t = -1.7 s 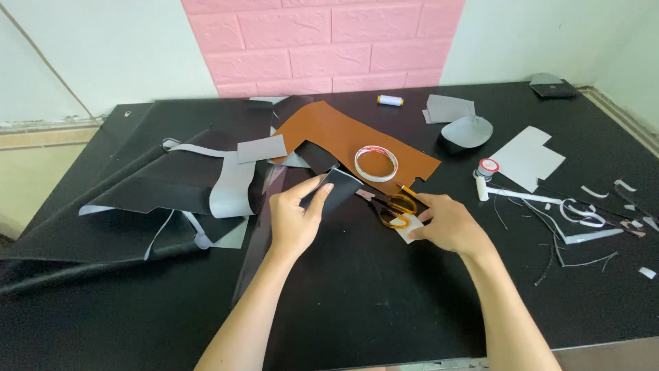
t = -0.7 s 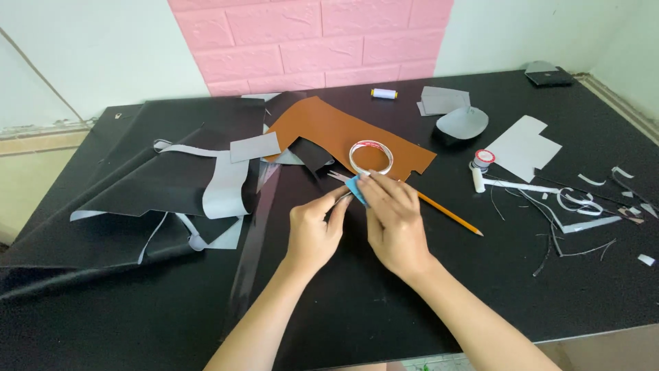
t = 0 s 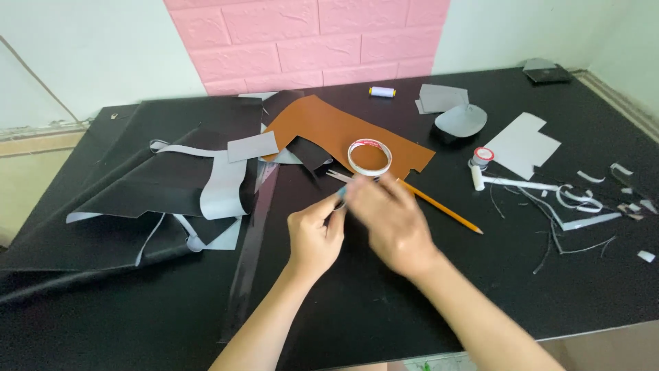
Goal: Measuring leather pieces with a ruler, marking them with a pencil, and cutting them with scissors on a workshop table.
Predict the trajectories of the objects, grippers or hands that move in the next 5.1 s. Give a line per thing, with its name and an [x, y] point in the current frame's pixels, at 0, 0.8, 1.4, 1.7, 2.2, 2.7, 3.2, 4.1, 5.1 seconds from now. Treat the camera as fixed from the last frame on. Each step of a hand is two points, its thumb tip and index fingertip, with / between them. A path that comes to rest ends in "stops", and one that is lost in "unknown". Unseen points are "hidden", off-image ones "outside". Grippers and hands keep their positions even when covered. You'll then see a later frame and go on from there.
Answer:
black and grey folded leather piece: [337, 207] [341, 207] [351, 200] [353, 200] [348, 205] [362, 229] [360, 240] [360, 206] [360, 202]
small blue and white sandpaper square: [345, 192] [361, 193] [395, 174] [391, 177] [415, 166] [387, 177] [378, 181] [406, 172] [407, 160]
left hand: [339, 203]/[349, 194] [349, 203]/[355, 193] [348, 203]/[355, 194] [350, 203]/[356, 195] [338, 192]/[341, 185] [350, 194]/[342, 174] [320, 180]/[332, 187] [351, 203]/[356, 198] [348, 199]/[350, 198]
right hand: [369, 209]/[348, 197] [381, 198]/[363, 186] [416, 189]/[399, 171] [409, 184]/[392, 173] [421, 175]/[413, 161] [396, 186]/[385, 198] [385, 188]/[378, 204] [414, 180]/[413, 171] [426, 181]/[412, 160]

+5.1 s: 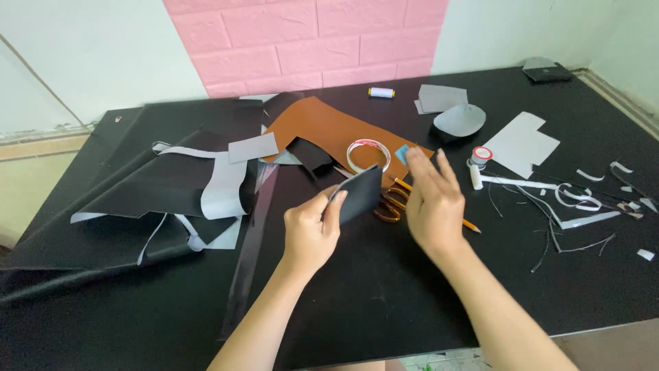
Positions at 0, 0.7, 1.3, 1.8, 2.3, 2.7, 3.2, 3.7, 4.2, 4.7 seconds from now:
black and grey folded leather piece: [356, 196] [353, 204] [379, 219] [363, 215] [352, 223] [350, 228] [380, 230] [366, 207] [361, 209] [355, 219]
small blue and white sandpaper square: [404, 155] [365, 179] [412, 164] [372, 179] [343, 198] [350, 188] [407, 162] [387, 167] [379, 172] [352, 194]
left hand: [345, 193]/[347, 192] [343, 201]/[346, 196] [377, 210]/[374, 189] [356, 202]/[358, 200] [348, 208]/[353, 213] [352, 207]/[359, 212] [376, 216]/[375, 201] [355, 205]/[364, 195] [347, 203]/[356, 196] [346, 205]/[358, 198]
right hand: [422, 175]/[408, 154] [385, 187]/[369, 175] [421, 178]/[412, 171] [390, 191]/[378, 186] [388, 184]/[378, 187] [380, 202]/[357, 193] [415, 176]/[403, 183] [401, 179]/[393, 169] [395, 186]/[380, 174] [386, 200]/[366, 186]

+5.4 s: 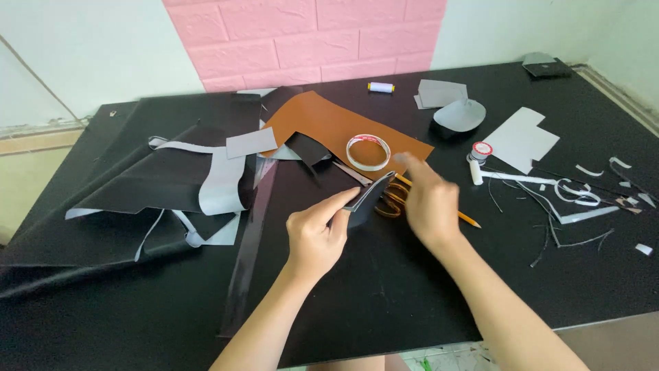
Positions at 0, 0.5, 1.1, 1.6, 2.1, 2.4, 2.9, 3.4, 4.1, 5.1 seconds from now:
black and grey folded leather piece: [368, 199] [385, 206] [386, 228] [362, 221] [353, 207] [361, 218] [352, 203] [332, 194] [300, 172] [291, 170]
small blue and white sandpaper square: [390, 166] [412, 152] [400, 159] [393, 176] hidden hidden hidden [376, 181] stops
orange-handled scissors: [383, 196] [383, 196] [383, 196] [383, 196] [383, 196] [383, 196] [392, 203] [399, 209] [392, 190] [371, 202]
left hand: [345, 201]/[359, 191] [370, 211]/[387, 205] [392, 269]/[393, 187] [366, 258]/[366, 195] [361, 241]/[356, 184] [352, 216]/[349, 180] [355, 183]/[341, 197] [341, 182]/[331, 186] [307, 164]/[299, 158] [292, 160]/[287, 156]
right hand: [415, 171]/[401, 155] [410, 161]/[401, 160] [400, 166]/[388, 175] [396, 182]/[401, 181] [390, 186]/[378, 169] [377, 197]/[368, 184] [397, 178]/[392, 181] [407, 215]/[404, 181] [394, 215]/[383, 181] [391, 221]/[385, 193]

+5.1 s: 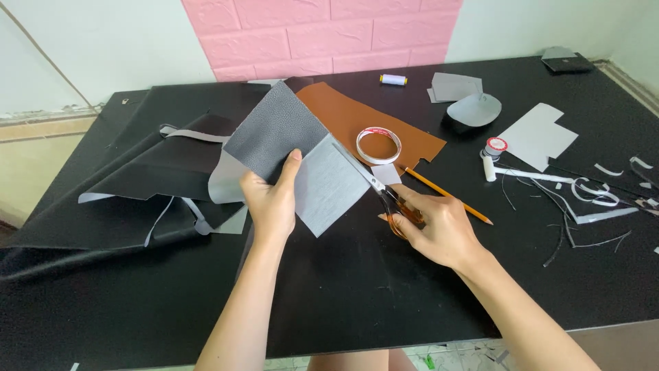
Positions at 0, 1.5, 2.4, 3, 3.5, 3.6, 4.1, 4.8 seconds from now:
orange-handled scissors: [382, 191] [382, 190] [381, 189] [391, 181] [384, 189] stops

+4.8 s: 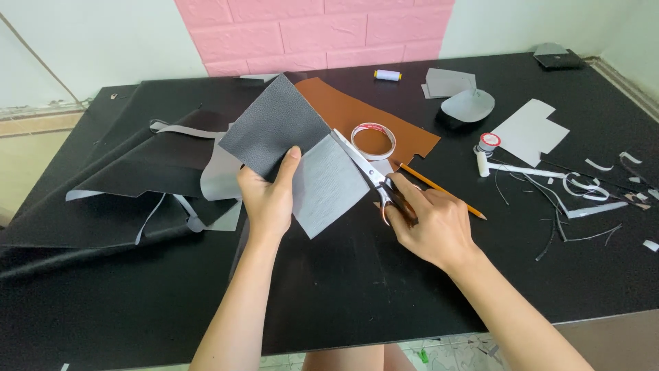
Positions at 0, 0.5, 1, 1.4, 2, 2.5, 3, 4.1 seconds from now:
black and grey folded leather piece: [297, 156] [297, 156] [300, 155] [298, 156] [297, 156] [302, 155] [359, 169] [341, 182]
orange-handled scissors: [380, 183] [379, 182] [384, 179] [382, 182] [391, 176] [405, 169] [437, 158] [411, 169]
left hand: [297, 149]/[293, 145] [297, 147]/[295, 144] [299, 148]/[298, 145] [298, 148]/[296, 145] [299, 148]/[297, 146] [303, 146]/[299, 142] [328, 156]/[330, 171] [347, 170]/[339, 164]
right hand: [392, 205]/[392, 176] [393, 203]/[392, 175] [390, 204]/[389, 177] [392, 211]/[390, 180] [399, 200]/[399, 171] [393, 187]/[386, 176] [412, 171]/[419, 157] [398, 180]/[394, 180]

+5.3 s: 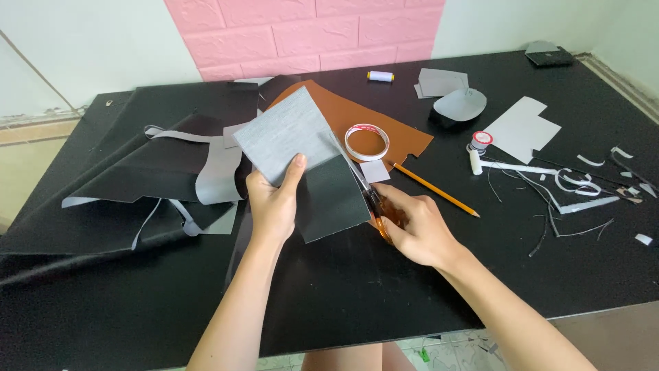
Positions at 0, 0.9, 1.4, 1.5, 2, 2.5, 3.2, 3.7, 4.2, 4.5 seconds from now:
black and grey folded leather piece: [305, 167] [305, 167] [292, 164] [292, 164] [289, 164] [291, 165] [290, 163] [291, 164] [293, 165] [298, 168]
left hand: [306, 151]/[307, 160] [313, 144]/[307, 155] [304, 141]/[296, 155] [303, 140]/[295, 155] [302, 140]/[295, 156] [304, 141]/[298, 156] [304, 143]/[298, 156] [304, 138]/[296, 153] [305, 141]/[297, 156] [313, 144]/[306, 160]
right hand: [388, 218]/[370, 191] [386, 213]/[377, 185] [384, 216]/[378, 185] [387, 215]/[380, 185] [388, 213]/[379, 184] [384, 216]/[377, 186] [387, 212]/[382, 184] [382, 213]/[371, 188] stops

